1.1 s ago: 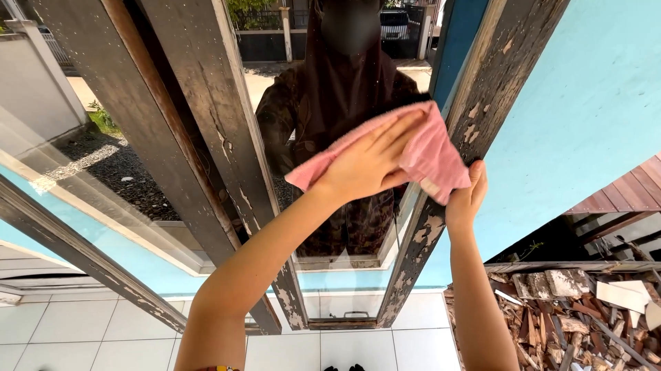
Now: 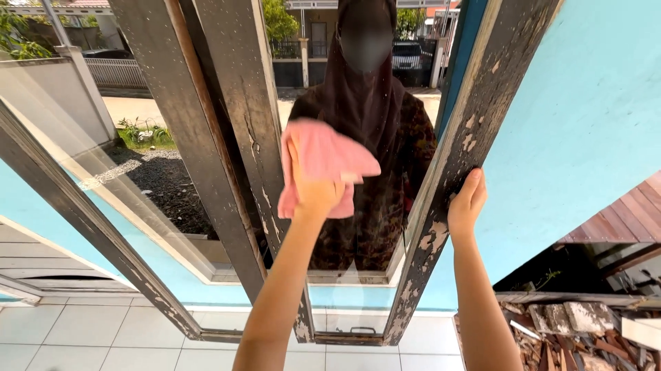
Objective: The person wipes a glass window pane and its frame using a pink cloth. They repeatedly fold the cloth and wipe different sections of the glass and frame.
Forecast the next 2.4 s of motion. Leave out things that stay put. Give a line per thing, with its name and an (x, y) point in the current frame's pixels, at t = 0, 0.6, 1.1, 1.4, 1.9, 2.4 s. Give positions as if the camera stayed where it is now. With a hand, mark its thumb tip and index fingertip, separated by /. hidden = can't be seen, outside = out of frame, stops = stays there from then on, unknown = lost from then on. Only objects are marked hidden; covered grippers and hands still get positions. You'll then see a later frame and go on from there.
pink cloth: (322, 165) (385, 120) (400, 192) (383, 228) (309, 163) (377, 125)
left hand: (337, 166)/(313, 139) (423, 133)/(428, 80) (414, 205)/(428, 179) (397, 228)/(412, 217) (333, 160)/(326, 140) (419, 133)/(401, 84)
right hand: (477, 178)/(473, 163) (473, 174)/(465, 180) (472, 183)/(466, 169) (472, 178)/(468, 163) (475, 180)/(470, 166) (476, 172)/(462, 182)

